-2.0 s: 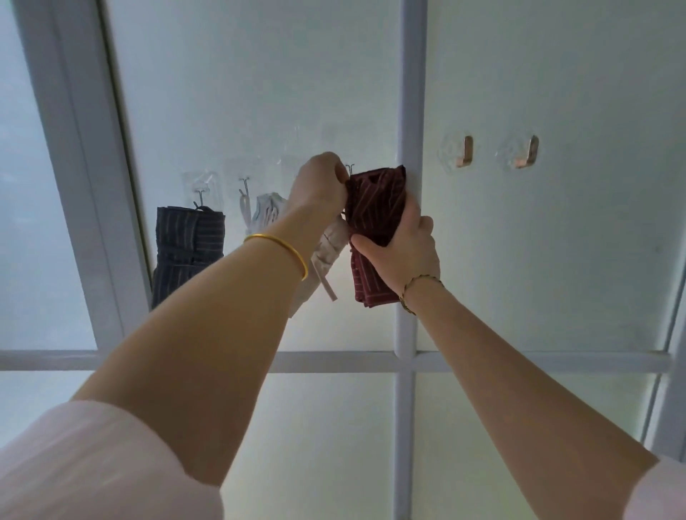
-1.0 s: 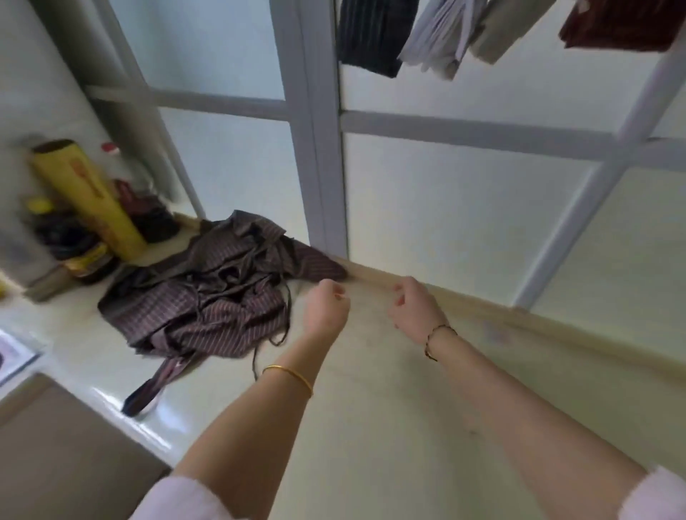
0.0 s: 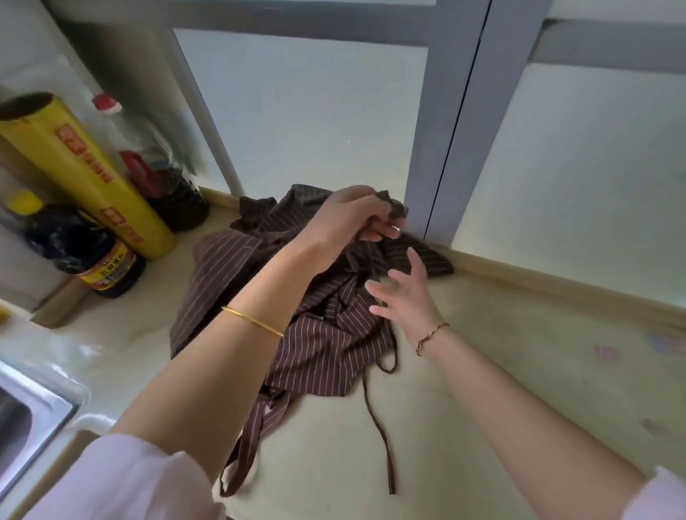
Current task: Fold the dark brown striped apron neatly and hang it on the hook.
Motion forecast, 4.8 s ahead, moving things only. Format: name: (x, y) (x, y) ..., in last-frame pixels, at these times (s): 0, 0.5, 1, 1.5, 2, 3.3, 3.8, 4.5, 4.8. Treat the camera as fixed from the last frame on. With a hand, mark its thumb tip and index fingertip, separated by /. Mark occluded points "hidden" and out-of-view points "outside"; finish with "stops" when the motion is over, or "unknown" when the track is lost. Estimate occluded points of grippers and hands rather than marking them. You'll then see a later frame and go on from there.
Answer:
dark brown striped apron: (311, 273) (351, 281) (342, 299) (522, 366) (596, 393) outside (617, 501) outside outside
left hand: (386, 210)/(393, 213) (388, 288)/(368, 273) (296, 294)/(292, 268) (546, 259)/(567, 265) (494, 282)/(508, 241) (530, 405)/(538, 412) (506, 416)/(479, 393) outside/(472, 499) (589, 388)/(534, 392)
right hand: (366, 284)/(400, 251) (480, 351)/(474, 347) (402, 342)/(405, 328) (568, 271)/(521, 268) (650, 462)/(657, 476) outside outside outside outside

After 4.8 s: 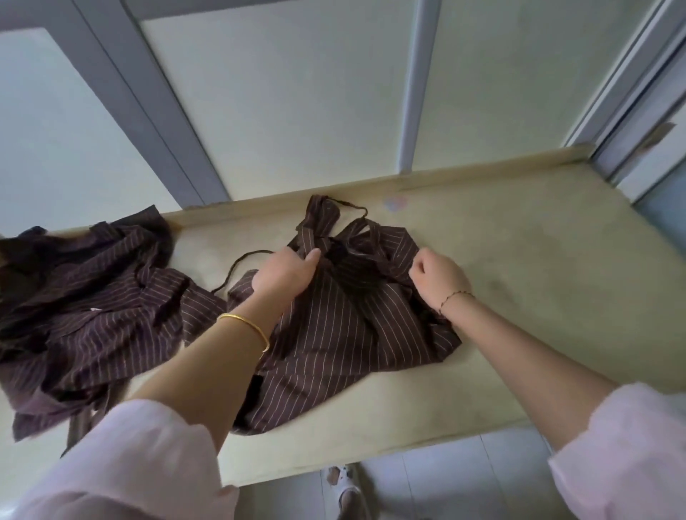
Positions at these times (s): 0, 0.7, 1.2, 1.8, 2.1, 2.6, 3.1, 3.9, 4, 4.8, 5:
dark brown striped apron: (338, 322) (325, 310) (338, 330) (329, 339) (326, 337) (341, 353) (332, 329) (413, 502) (427, 517) outside outside
left hand: (317, 247)/(294, 271) (274, 174)/(273, 162) (283, 289)/(252, 257) (268, 322)/(276, 306) (261, 275)/(265, 275) (281, 424)/(256, 436) (273, 372)/(279, 352) outside outside outside outside
right hand: (419, 260)/(417, 270) (385, 195)/(382, 202) (473, 243)/(465, 237) (347, 322)/(319, 291) (347, 298)/(351, 296) (387, 464)/(421, 426) (391, 355)/(393, 314) outside outside outside outside

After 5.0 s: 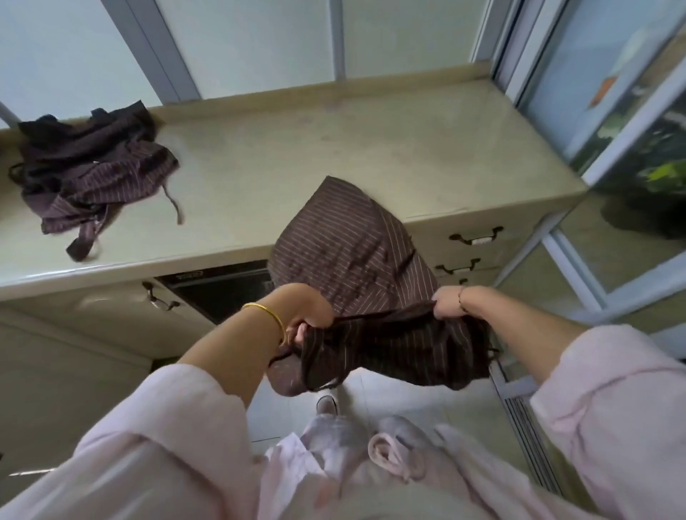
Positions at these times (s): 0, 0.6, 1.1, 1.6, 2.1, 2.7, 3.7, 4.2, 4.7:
dark brown striped apron: (359, 289) (347, 344) (327, 298) (275, 229) (310, 158) (317, 170) (317, 162) (308, 176) (315, 156)
left hand: (316, 325)/(313, 341) (269, 278)/(273, 282) (266, 234)/(274, 240) (181, 144)/(177, 149) (341, 98)/(349, 71) (264, 120)/(263, 101) (267, 131)/(258, 120) (261, 153)/(244, 142) (376, 221)/(357, 201)
right hand: (442, 316)/(446, 322) (395, 246)/(384, 247) (382, 216)/(370, 220) (286, 152)/(282, 157) (443, 130)/(453, 136) (347, 98)/(351, 94) (349, 132)/(347, 120) (318, 155)/(313, 143) (405, 189)/(407, 184)

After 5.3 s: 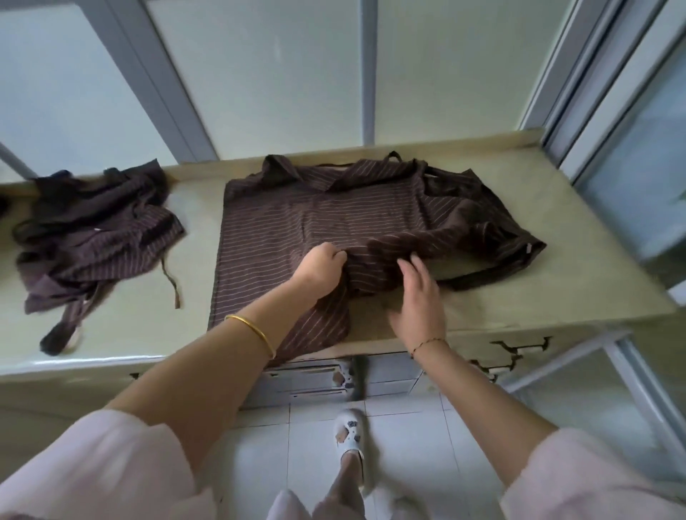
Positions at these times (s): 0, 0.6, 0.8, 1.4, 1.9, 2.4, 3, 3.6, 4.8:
dark brown striped apron: (348, 231) (353, 228) (351, 237) (332, 264) (320, 266) (322, 248) (324, 251) (321, 244) (314, 242)
left hand: (342, 249)/(343, 264) (306, 249)/(311, 216) (283, 259)/(289, 252) (244, 232)/(241, 232) (258, 224)/(263, 226) (228, 202)/(228, 196) (268, 202)/(269, 206) (250, 190)/(240, 199) (225, 189)/(236, 174)
right hand: (392, 308)/(400, 262) (427, 216)/(418, 206) (402, 227)/(404, 230) (400, 213)/(406, 196) (344, 212)/(334, 207) (369, 176)/(364, 170) (364, 190)/(366, 184) (374, 174)/(367, 181) (349, 173)/(354, 170)

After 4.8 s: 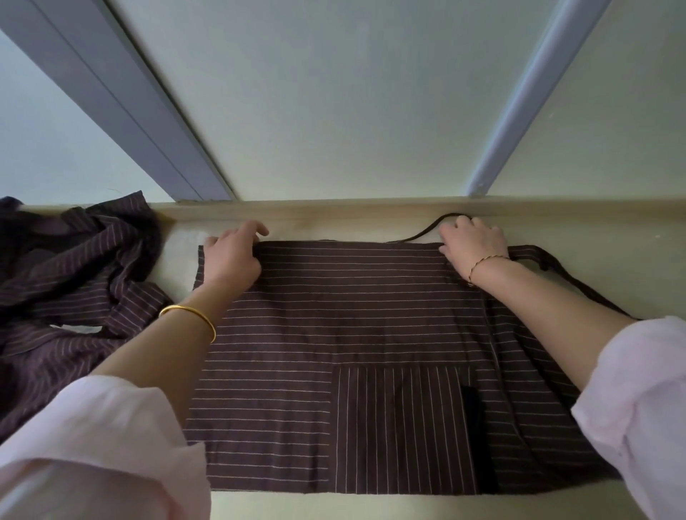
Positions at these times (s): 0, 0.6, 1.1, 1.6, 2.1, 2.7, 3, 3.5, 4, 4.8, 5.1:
dark brown striped apron: (381, 359) (389, 357) (375, 346) (416, 348) (455, 387) (462, 400) (477, 403) (481, 385) (463, 374) (442, 386) (428, 374)
left hand: (247, 258)/(263, 229) (318, 245)/(326, 233) (478, 306)/(489, 288) (613, 379)/(582, 343) (604, 415)/(578, 412) (602, 463)/(573, 458) (636, 356)/(606, 387) (684, 280)/(660, 260) (654, 346)/(640, 346) (580, 361)/(566, 350) (568, 346)/(565, 338)
right hand: (440, 239)/(445, 230) (485, 258)/(489, 243) (580, 294)/(569, 283) outside outside outside outside outside outside outside outside

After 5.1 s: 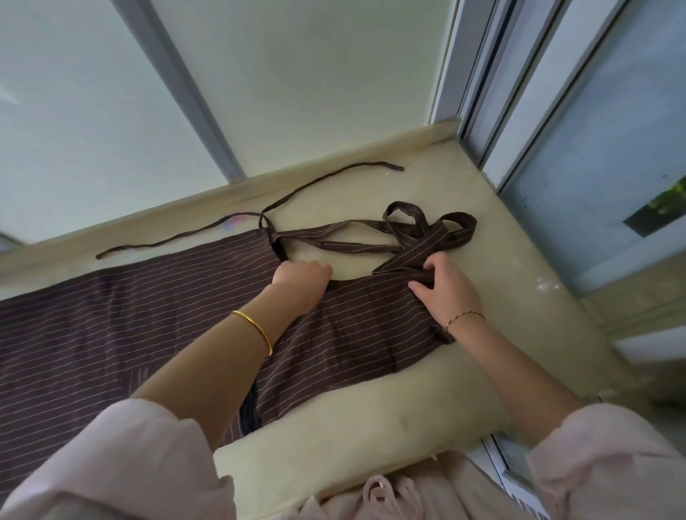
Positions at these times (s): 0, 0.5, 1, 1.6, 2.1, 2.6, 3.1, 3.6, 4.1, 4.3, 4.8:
dark brown striped apron: (188, 338) (195, 340) (236, 353) (249, 338) (280, 337) (290, 332) (257, 338) (247, 350) (240, 354) stops
left hand: (320, 279)/(321, 274) (321, 282)/(323, 274) (318, 292)/(328, 281) (297, 245)/(312, 228) (386, 234)/(415, 198) (335, 137)/(345, 127) (316, 138)/(328, 133) (300, 228)/(310, 218) (247, 267)/(261, 256) (270, 337)/(286, 277) (336, 347)/(346, 328)
right hand: (410, 279)/(426, 266) (419, 296)/(433, 295) (368, 290)/(373, 276) (324, 297)/(341, 297) (404, 299)/(410, 301) (408, 297)/(412, 299) (396, 277)/(411, 271) (390, 184)/(388, 175) (373, 245)/(371, 246) (385, 324)/(370, 321) (415, 313)/(406, 300)

